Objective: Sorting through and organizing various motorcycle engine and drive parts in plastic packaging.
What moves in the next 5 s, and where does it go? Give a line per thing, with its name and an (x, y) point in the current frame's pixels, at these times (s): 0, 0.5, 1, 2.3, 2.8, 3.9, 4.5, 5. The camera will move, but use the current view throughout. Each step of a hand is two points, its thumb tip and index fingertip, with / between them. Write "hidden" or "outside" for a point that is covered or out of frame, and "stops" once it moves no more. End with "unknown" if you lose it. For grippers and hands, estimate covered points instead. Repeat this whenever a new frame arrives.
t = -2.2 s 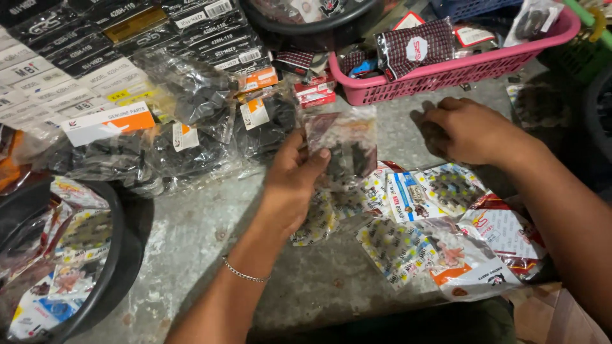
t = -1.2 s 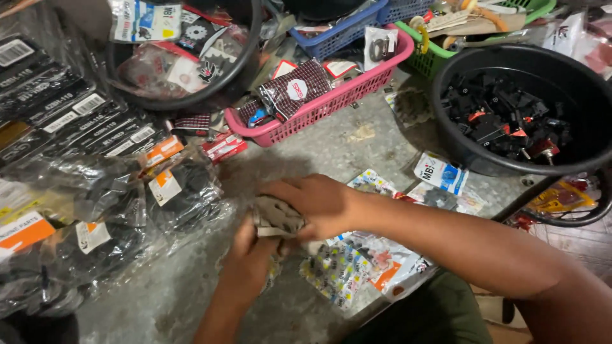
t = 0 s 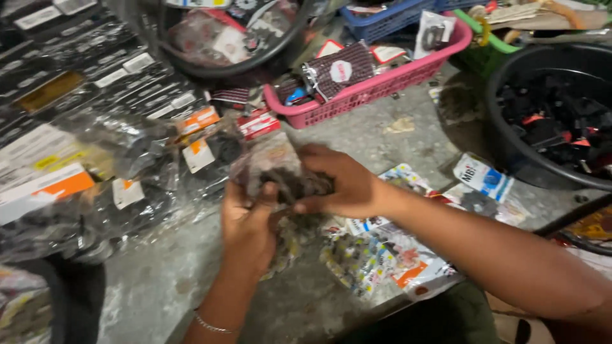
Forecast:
grey-brown cloth rag: (298, 185) (323, 177) (339, 170) (351, 161) (350, 160) (364, 186) (390, 102) (382, 107)
red and white GRS sprocket packet: (270, 164) (282, 151) (268, 176) (296, 191) (294, 180) (327, 229) (219, 56) (219, 56)
left hand: (271, 184)/(252, 162) (287, 202)/(267, 153) (292, 208)/(290, 176) (302, 204)/(299, 173) (299, 202)/(293, 173) (270, 186)/(282, 176) (312, 226)/(313, 191) (312, 231)/(311, 187)
right hand: (296, 214)/(294, 180) (316, 180)/(314, 176) (327, 192)/(323, 144) (332, 183)/(325, 168) (324, 177)/(318, 145) (362, 184)/(347, 167) (376, 108)/(373, 81) (370, 107)/(362, 82)

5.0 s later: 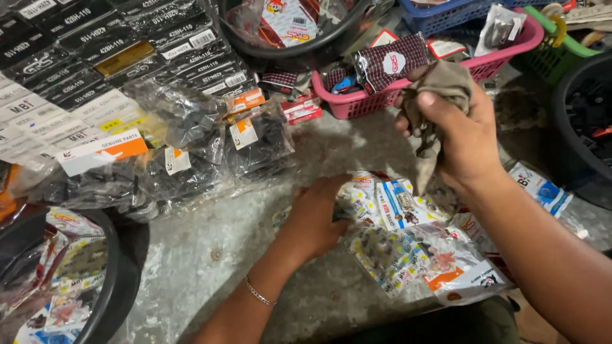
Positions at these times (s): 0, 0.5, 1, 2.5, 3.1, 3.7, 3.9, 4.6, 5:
grey-brown cloth rag: (438, 103) (418, 128) (322, 256) (428, 139) (374, 158) (366, 142) (393, 162) (445, 138) (432, 134)
blue and white MBT sprocket packet: hidden (292, 215) (360, 190) (232, 62) hidden hidden hidden hidden hidden
yellow-dotted sprocket packet: (357, 201) hidden hidden hidden (337, 156) (338, 152) (358, 158) hidden hidden
yellow-dotted MBT packet with blue label: (304, 246) (304, 246) (304, 246) (304, 246) (304, 246) (304, 246) (304, 246) (304, 246) (307, 230)
left hand: (343, 223)/(348, 179) (301, 177)/(314, 174) (301, 178)/(323, 168) (332, 192)/(339, 184) (318, 182)/(319, 172) (322, 190)/(326, 180) (318, 188)/(323, 180) (318, 202)/(327, 191) (299, 233)/(297, 203)
right hand: (424, 101)/(418, 75) (437, 109)/(405, 80) (335, 274)/(286, 240) (426, 93)/(415, 91) (368, 163)/(356, 138) (364, 153)/(357, 133) (382, 167)/(362, 145) (433, 96)/(423, 62) (419, 99)/(410, 81)

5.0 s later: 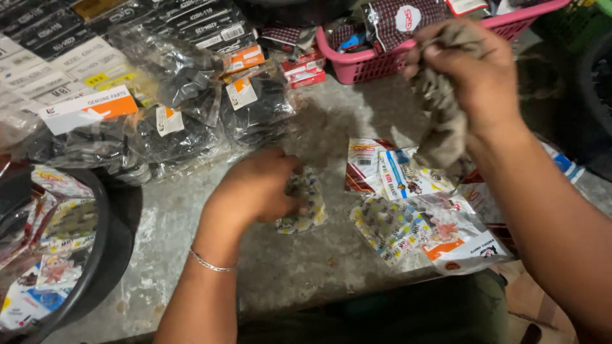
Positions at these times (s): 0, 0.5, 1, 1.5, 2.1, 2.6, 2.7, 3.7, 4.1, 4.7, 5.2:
grey-brown cloth rag: (444, 100) (422, 103) (398, 105) (328, 170) (320, 168) (309, 176) (315, 144) (321, 135) (325, 129) (326, 154) (321, 129)
yellow-dotted MBT packet with blue label: (302, 201) (317, 208) (328, 184) (313, 186) (316, 186) (318, 186) (319, 186) (321, 187) (320, 190) (318, 197) (315, 186)
left hand: (294, 204)/(293, 173) (309, 189)/(309, 177) (314, 192)/(321, 184) (298, 191)/(299, 162) (299, 191)/(299, 163) (293, 193)/(293, 169) (296, 195)/(295, 169) (301, 199)/(296, 165) stops
right hand: (432, 58)/(424, 37) (431, 51)/(404, 34) (402, 71)/(387, 62) (343, 194)/(342, 182) (340, 187)/(327, 167) (334, 190)/(316, 182) (341, 164)/(325, 154) (343, 164)/(328, 160) (342, 161)/(340, 163) (329, 185)/(326, 183) (354, 148)/(354, 139)

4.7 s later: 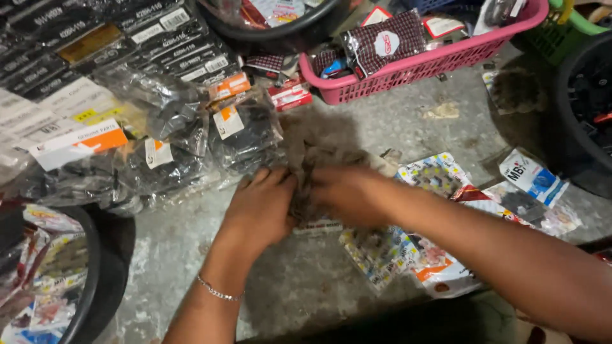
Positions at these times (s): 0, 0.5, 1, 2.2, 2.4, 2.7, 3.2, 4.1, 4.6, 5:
grey-brown cloth rag: (323, 172) (316, 149) (322, 150) (385, 139) (344, 150) (345, 144) (355, 144) (363, 146) (398, 134) (398, 134)
yellow-dotted MBT packet with blue label: (318, 218) (316, 208) (320, 209) (316, 209) (317, 214) (321, 212) (384, 309) (308, 116) (299, 117) (302, 124)
left hand: (294, 223)/(294, 181) (298, 221)/(296, 184) (301, 222)/(301, 184) (293, 196)/(300, 182) (302, 192)/(302, 179) (301, 190)/(304, 180) (353, 281)/(375, 289) (312, 196)/(314, 179) (314, 205)/(318, 190) (313, 208)/(314, 193)
right hand: (328, 202)/(325, 200) (351, 166)/(351, 157) (347, 166)/(358, 156) (344, 185)/(336, 178) (344, 180)/(343, 177) (347, 170)/(347, 169) (359, 168)/(341, 162) (350, 165)/(345, 145) (326, 140)/(317, 124) (338, 133)/(332, 120)

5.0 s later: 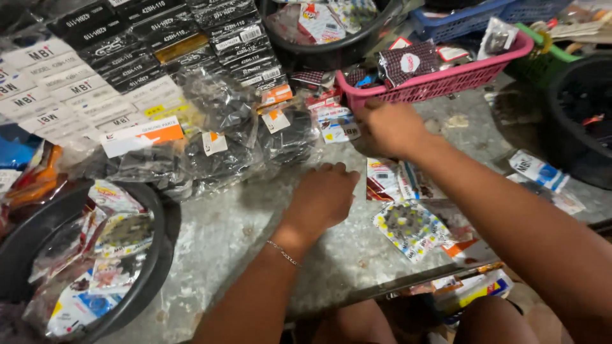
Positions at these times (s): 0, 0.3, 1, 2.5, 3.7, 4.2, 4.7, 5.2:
grey-brown cloth rag: (428, 129) (428, 129) (433, 190) (392, 158) (474, 151) (474, 151) (449, 148) (447, 149)
red and white GRS packet with barcode: (382, 180) (382, 180) hidden (368, 181) (373, 185) (365, 184) (373, 183) (387, 174)
left hand: (348, 195)/(349, 183) (353, 195)/(353, 182) (354, 190)/(353, 181) (357, 218)/(358, 194) (356, 205)/(353, 198) (351, 202)/(349, 191) (361, 213)/(354, 183) (369, 176)/(365, 176)
right hand: (369, 133)/(363, 123) (366, 132)/(360, 130) (427, 154)/(402, 152) (392, 156)/(392, 143) (382, 174)/(382, 168) (371, 190)/(368, 185) (396, 156)/(395, 144) (400, 150)/(397, 146)

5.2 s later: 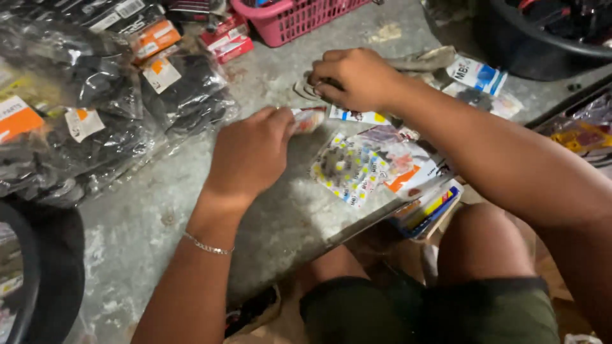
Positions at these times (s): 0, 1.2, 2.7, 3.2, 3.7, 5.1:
grey-brown cloth rag: (368, 75) (347, 100) (403, 31) (401, 87) (362, 113) (350, 90)
red and white GRS packet with barcode: (306, 119) outside hidden hidden hidden hidden
yellow and blue dotted MBT sprocket packet: (348, 169) (348, 169) hidden hidden (303, 168) hidden
left hand: (287, 126)/(283, 127) (200, 87)/(231, 52) unknown
right hand: (323, 87)/(318, 82) (333, 102)/(334, 98) (332, 138)/(337, 129) (338, 167)/(326, 66) (329, 155)/(308, 108) (374, 94)/(368, 51)

